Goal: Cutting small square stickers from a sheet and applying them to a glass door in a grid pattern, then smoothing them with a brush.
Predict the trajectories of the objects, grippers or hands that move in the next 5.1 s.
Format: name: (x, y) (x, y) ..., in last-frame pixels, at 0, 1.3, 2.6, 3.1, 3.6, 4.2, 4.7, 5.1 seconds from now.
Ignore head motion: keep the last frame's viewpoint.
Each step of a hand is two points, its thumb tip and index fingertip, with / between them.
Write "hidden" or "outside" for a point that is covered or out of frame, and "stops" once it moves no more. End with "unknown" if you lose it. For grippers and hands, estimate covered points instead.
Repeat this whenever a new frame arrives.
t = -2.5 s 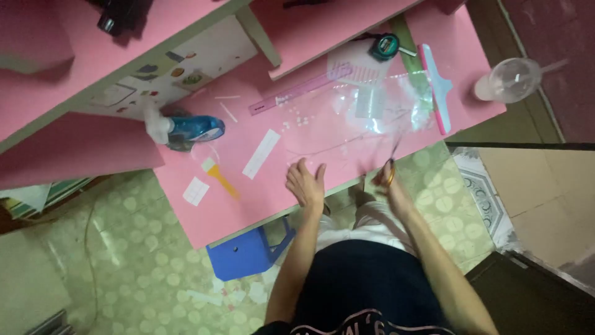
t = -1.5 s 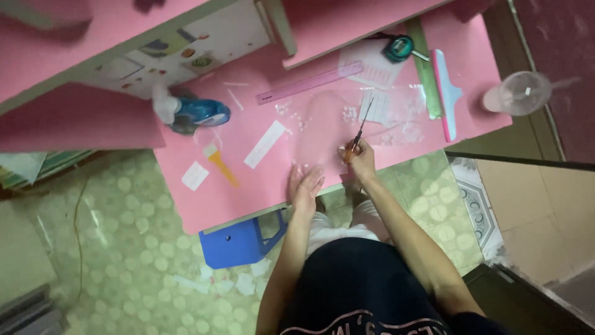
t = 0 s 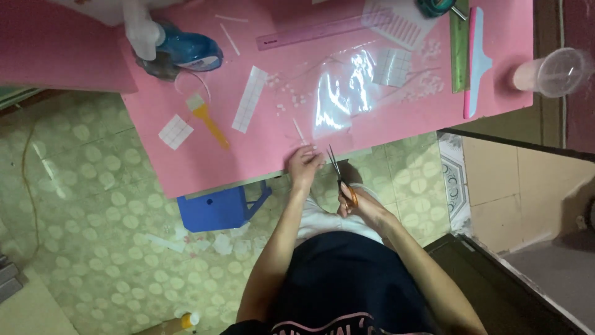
right hand: (336, 181)/(337, 204) (326, 182)/(337, 202) stops

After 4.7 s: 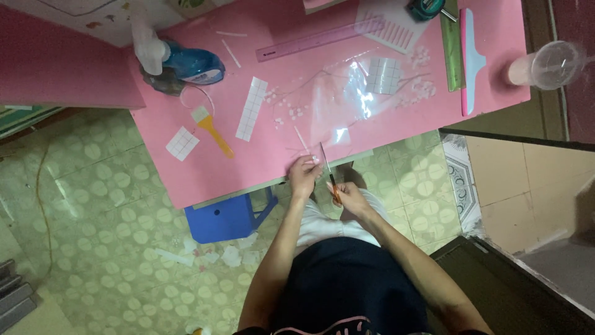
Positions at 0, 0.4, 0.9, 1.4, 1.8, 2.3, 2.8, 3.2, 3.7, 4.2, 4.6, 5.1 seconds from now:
orange and black scissors: (332, 177) (332, 177) (333, 178) (332, 176) (330, 175) (328, 175) (327, 174) (328, 173) (325, 171) (334, 177) (386, 152) (377, 113)
large clear floral film sheet: (351, 102) (350, 101) (349, 102) (350, 102) (349, 102) (349, 103) (348, 103) (348, 102) (346, 103) (345, 104) (339, 107) (337, 107)
left hand: (321, 165)/(314, 156) (321, 166)/(314, 156) (322, 166)/(315, 156) (322, 166)/(314, 157) (319, 165)/(312, 155) (318, 166)/(311, 155) (318, 165)/(311, 155) (318, 165)/(310, 156) (316, 165)/(309, 155) (313, 164)/(307, 156) (288, 165)/(282, 164) (312, 157)/(306, 173)
right hand: (324, 184)/(338, 199) (324, 182)/(338, 200) (325, 181)/(337, 199) (323, 181)/(335, 199) (322, 180)/(334, 197) (322, 181)/(335, 196) (322, 179)/(335, 194) (320, 177)/(334, 194) (317, 175)/(329, 193) (332, 184)/(339, 207) (375, 164)/(383, 180) (380, 132)/(379, 123)

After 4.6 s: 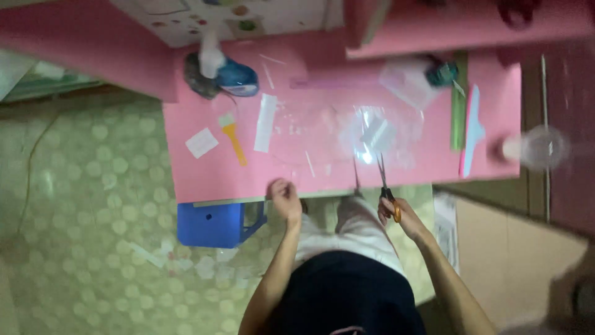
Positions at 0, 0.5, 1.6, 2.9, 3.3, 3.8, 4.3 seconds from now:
orange and black scissors: (386, 190) (383, 154) (332, 191) (332, 195) (324, 201) (323, 199) (320, 197)
large clear floral film sheet: (350, 142) (348, 142) (334, 160) (326, 152) (322, 155) stops
left hand: (291, 184)/(286, 181) (316, 181)/(306, 194) (300, 183)/(283, 181) (299, 174)/(281, 173) (298, 177)/(276, 174) (296, 177)/(277, 175) (301, 176)/(281, 174)
right hand: (374, 198)/(378, 215) (382, 172)/(383, 163) (331, 198)/(339, 204) (332, 203)/(342, 217) (320, 205)/(333, 221) stops

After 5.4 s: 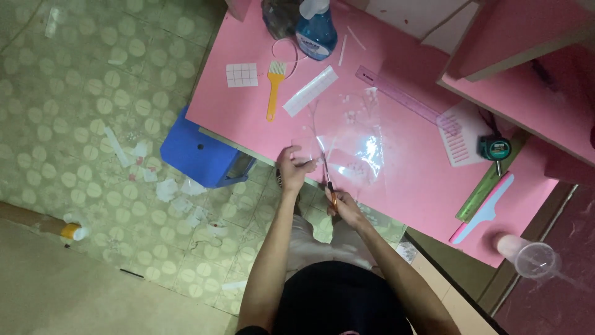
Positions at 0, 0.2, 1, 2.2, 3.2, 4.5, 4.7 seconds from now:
right hand: (322, 189)/(329, 206) (321, 189)/(331, 206) (321, 188)/(331, 206) (324, 195)/(328, 205) (321, 183)/(332, 200) (319, 177)/(329, 195) (321, 178)/(330, 195)

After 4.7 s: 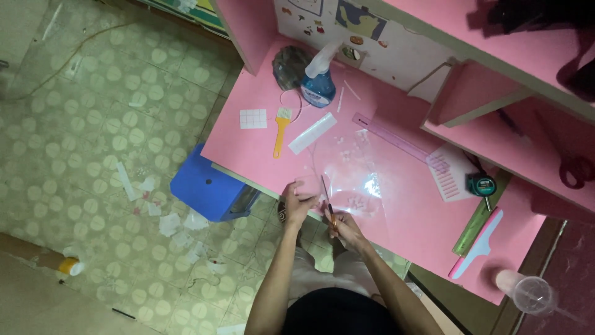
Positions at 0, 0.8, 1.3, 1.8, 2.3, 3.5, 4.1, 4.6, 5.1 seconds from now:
orange and black scissors: (330, 206) (329, 205) (331, 204) (357, 177) (330, 200) (363, 188) (356, 185) hidden hidden
large clear floral film sheet: (350, 183) (350, 183) (356, 183) (396, 160) (394, 174) stops
small clear square film piece: hidden hidden (307, 187) (295, 187) (325, 207) (274, 205) (281, 218) (317, 299) outside
left hand: (316, 196)/(300, 180) (317, 194)/(300, 180) (316, 194)/(298, 179) (304, 192)/(300, 190) (337, 207)/(333, 205) (279, 211)/(281, 208) (281, 210)/(293, 207) unknown
right hand: (322, 209)/(331, 225) (323, 209)/(327, 221) (324, 210)/(331, 226) (353, 191)/(368, 195) (332, 214)/(334, 212) (366, 211)/(358, 214) (341, 200)/(342, 197) (371, 298)/(372, 289) outside

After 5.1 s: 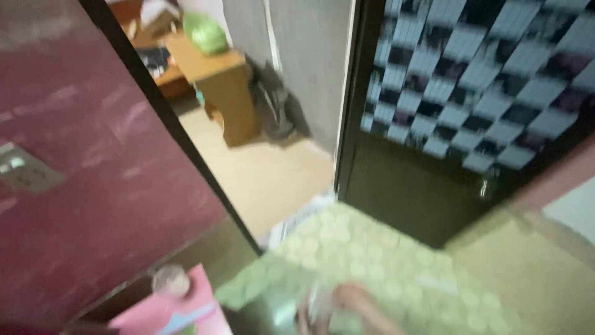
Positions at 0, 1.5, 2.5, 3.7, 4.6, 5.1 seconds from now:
orange and black scissors: hidden hidden outside outside (357, 250) (383, 236)
small clear square film piece: (321, 300) (339, 219) (310, 248) outside (284, 215) (327, 197)
left hand: (302, 305)/(309, 288) (329, 222)/(326, 217) (313, 269)/(304, 255) outside (308, 223)/(272, 199) (350, 208)/(322, 182)
right hand: (334, 295)/(335, 297) (364, 177)/(350, 187) (311, 240)/(326, 246) outside (364, 270)/(368, 280) (378, 256)/(389, 264)

